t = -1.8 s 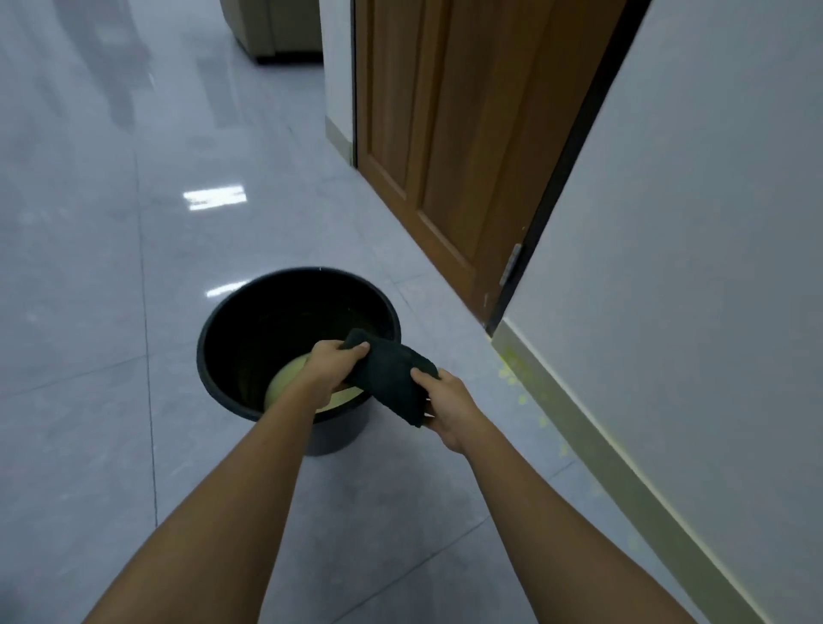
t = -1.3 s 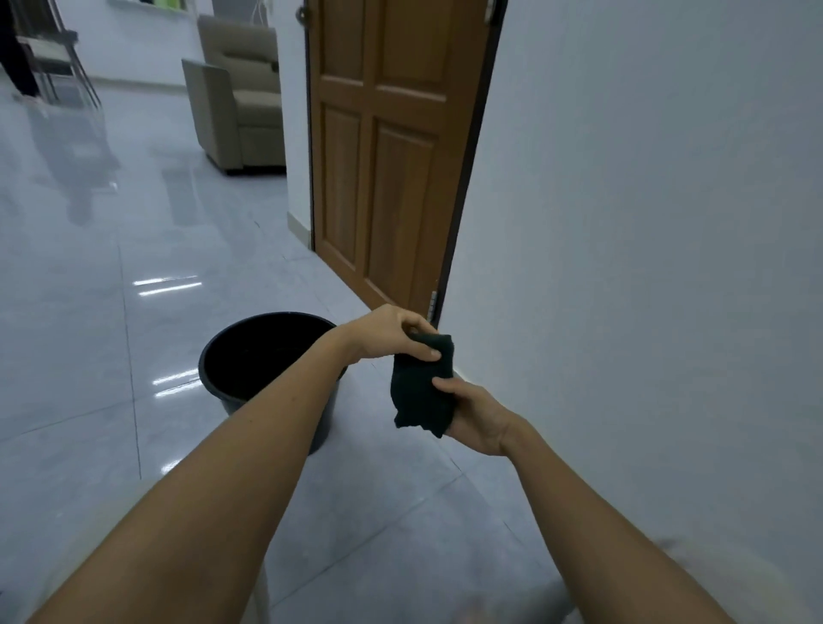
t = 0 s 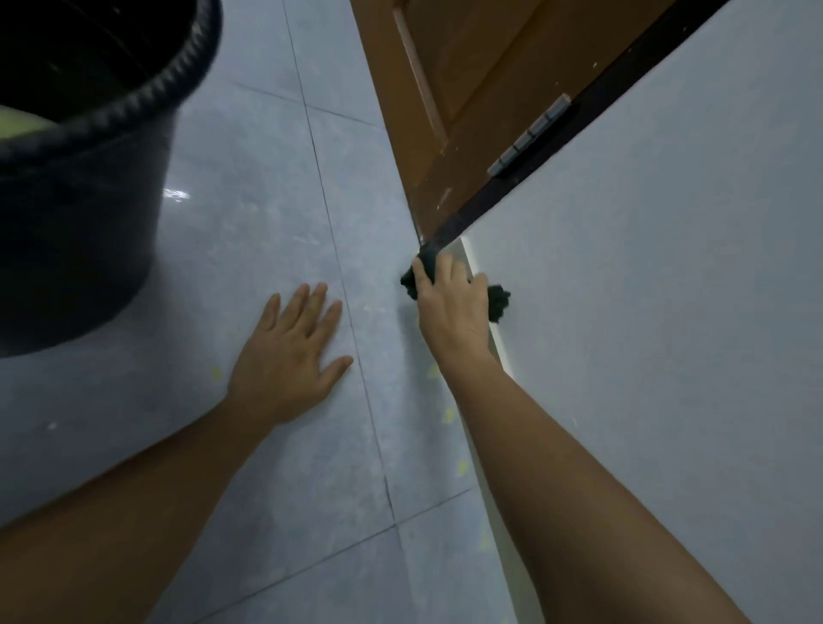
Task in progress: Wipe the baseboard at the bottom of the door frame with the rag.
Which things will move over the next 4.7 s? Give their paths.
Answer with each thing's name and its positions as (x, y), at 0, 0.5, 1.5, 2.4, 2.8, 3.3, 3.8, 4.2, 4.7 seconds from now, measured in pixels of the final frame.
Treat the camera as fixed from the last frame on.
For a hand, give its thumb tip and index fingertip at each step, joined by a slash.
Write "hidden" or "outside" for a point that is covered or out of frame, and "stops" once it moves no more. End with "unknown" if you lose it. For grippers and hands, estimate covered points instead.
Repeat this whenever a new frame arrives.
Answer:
dark green rag: (453, 288) (466, 296) (430, 363) (420, 341) (413, 296) (437, 357) (447, 376) (413, 298) (411, 322)
right hand: (434, 291)/(425, 257) (451, 297)/(449, 301) (423, 360)/(443, 335) (422, 344)/(430, 339) (421, 301)/(428, 269) (453, 359)/(450, 342) (453, 381)/(460, 345) (417, 296)/(426, 267) (421, 296)/(414, 299)

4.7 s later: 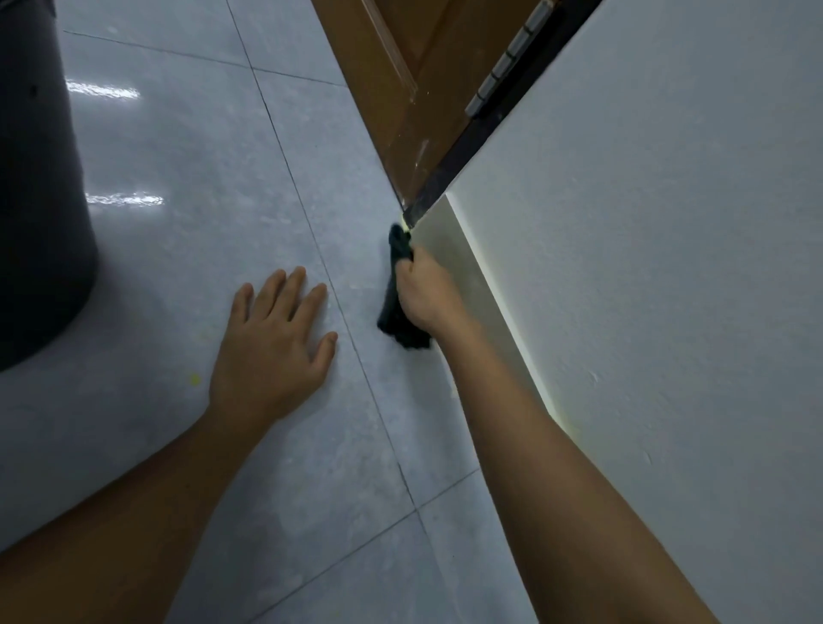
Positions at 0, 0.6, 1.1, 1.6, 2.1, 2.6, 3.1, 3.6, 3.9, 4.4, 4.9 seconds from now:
dark green rag: (400, 293) (445, 398) (388, 280) (400, 291) (432, 390) (489, 385) (472, 305) (482, 301) (456, 274) (462, 243) (506, 495)
left hand: (329, 335)/(311, 291) (328, 332)/(311, 289) (327, 335)/(310, 289) (330, 333)/(312, 288) (321, 335)/(309, 298) (411, 384)/(392, 329) (394, 405)/(372, 353) (387, 397)/(367, 350) (386, 395)/(367, 349) (388, 394)/(368, 345) (387, 395)/(369, 340)
right hand: (407, 264)/(400, 268) (449, 365)/(435, 370) (403, 264)/(405, 237) (416, 275)/(411, 258) (431, 359)/(446, 335) (499, 385)/(504, 336) (459, 306)/(450, 307) (472, 305)/(464, 306) (441, 274)/(435, 263) (451, 237)/(446, 229) (526, 540)/(517, 493)

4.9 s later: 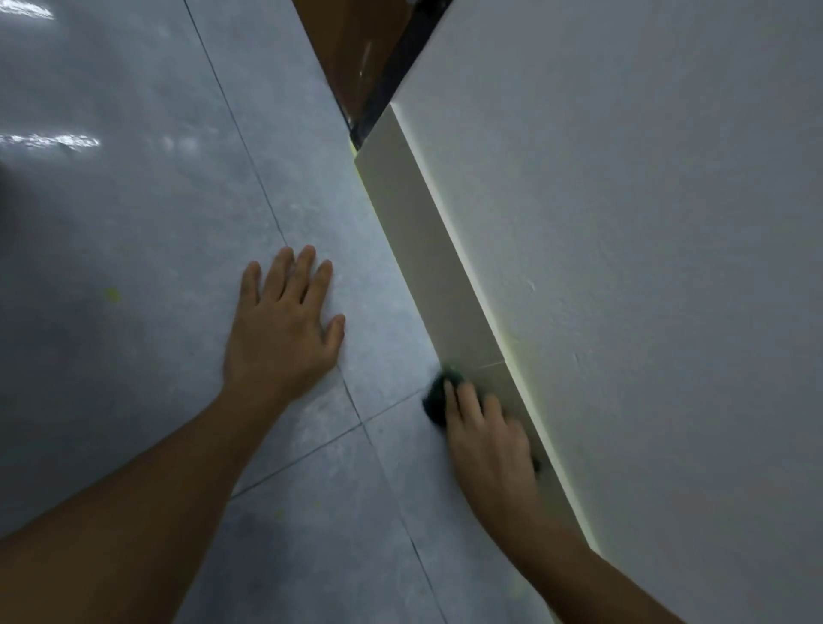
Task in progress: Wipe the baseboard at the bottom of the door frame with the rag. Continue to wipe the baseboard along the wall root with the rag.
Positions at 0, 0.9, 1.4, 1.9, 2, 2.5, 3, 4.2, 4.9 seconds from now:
dark green rag: (457, 410) (490, 421) (471, 350) (500, 443) (477, 395) (496, 531) (523, 599) (530, 569) outside
left hand: (336, 315)/(316, 262) (356, 413)/(335, 359) (387, 441)/(363, 372) (385, 441)/(362, 371) (388, 438)/(364, 368) (386, 441)/(365, 369) (380, 442)/(361, 375) (463, 549)/(444, 472) (464, 552)/(446, 474)
right hand: (474, 448)/(467, 408) (502, 437)/(489, 411) (499, 360)/(476, 355) (510, 458)/(495, 431) (490, 407)/(475, 389) (509, 561)/(506, 533) outside/(539, 598) (541, 593)/(527, 554) outside

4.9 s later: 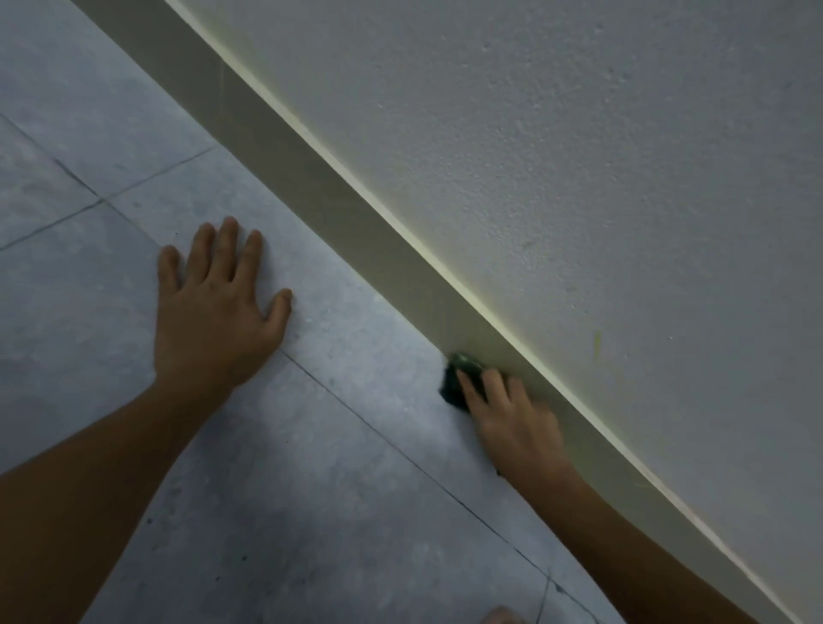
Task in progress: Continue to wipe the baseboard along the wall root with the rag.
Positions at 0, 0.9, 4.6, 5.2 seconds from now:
dark green rag: (472, 390) (473, 409) (576, 428) (539, 510)
left hand: (284, 289)/(246, 231) (280, 290)/(247, 232) (392, 356)/(361, 295) (392, 357)/(358, 299)
right hand: (496, 433)/(479, 388) (473, 435)/(482, 389) (586, 444)/(589, 439) (569, 491)/(589, 489)

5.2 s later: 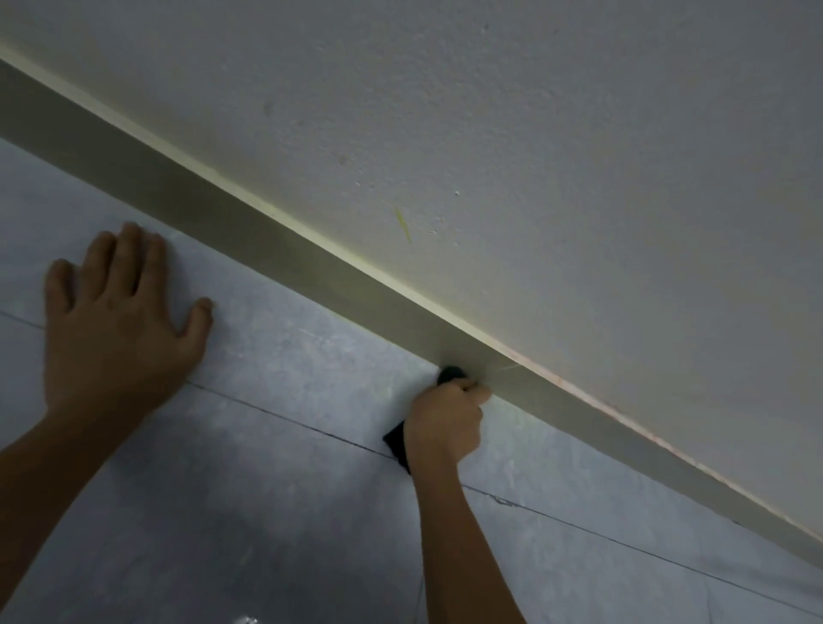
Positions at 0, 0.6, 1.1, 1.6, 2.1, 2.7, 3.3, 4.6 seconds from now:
dark green rag: (426, 417) (436, 388) (423, 374) (362, 305) (392, 305) (287, 251) (330, 300) (341, 337)
left hand: (204, 299)/(148, 239) (197, 294)/(141, 234) (197, 293)/(141, 233) (194, 296)/(139, 236) (197, 294)/(142, 238) (197, 294)/(141, 232) (196, 295)/(140, 236) outside
right hand: (449, 391)/(472, 384) (439, 409)/(428, 366) (425, 417)/(413, 365) (373, 314)/(342, 280) (398, 317)/(368, 278) (286, 245)/(249, 212) (337, 303)/(305, 270) (344, 362)/(326, 328)

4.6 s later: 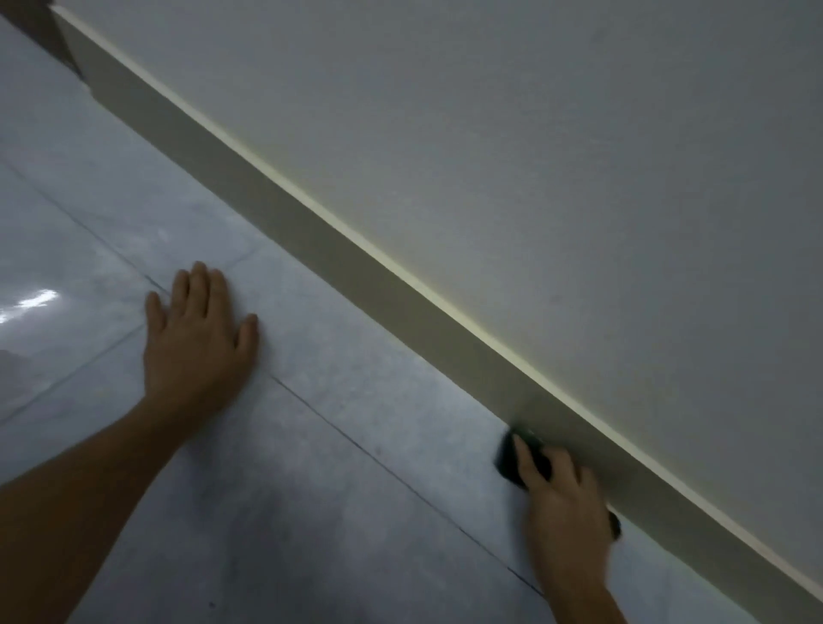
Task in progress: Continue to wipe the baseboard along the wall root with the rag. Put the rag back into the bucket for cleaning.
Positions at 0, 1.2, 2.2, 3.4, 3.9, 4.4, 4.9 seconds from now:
dark green rag: (541, 473) (365, 336) (129, 162) (195, 220) (252, 244) (271, 259) outside
left hand: (252, 316)/(208, 269) (31, 249)/outside outside outside outside (3, 210)/outside outside
right hand: (549, 505)/(522, 458) (370, 354)/(366, 333) (131, 155)/(126, 127) (198, 219)/(198, 186) (268, 245)/(251, 234) (263, 281)/(262, 243) outside

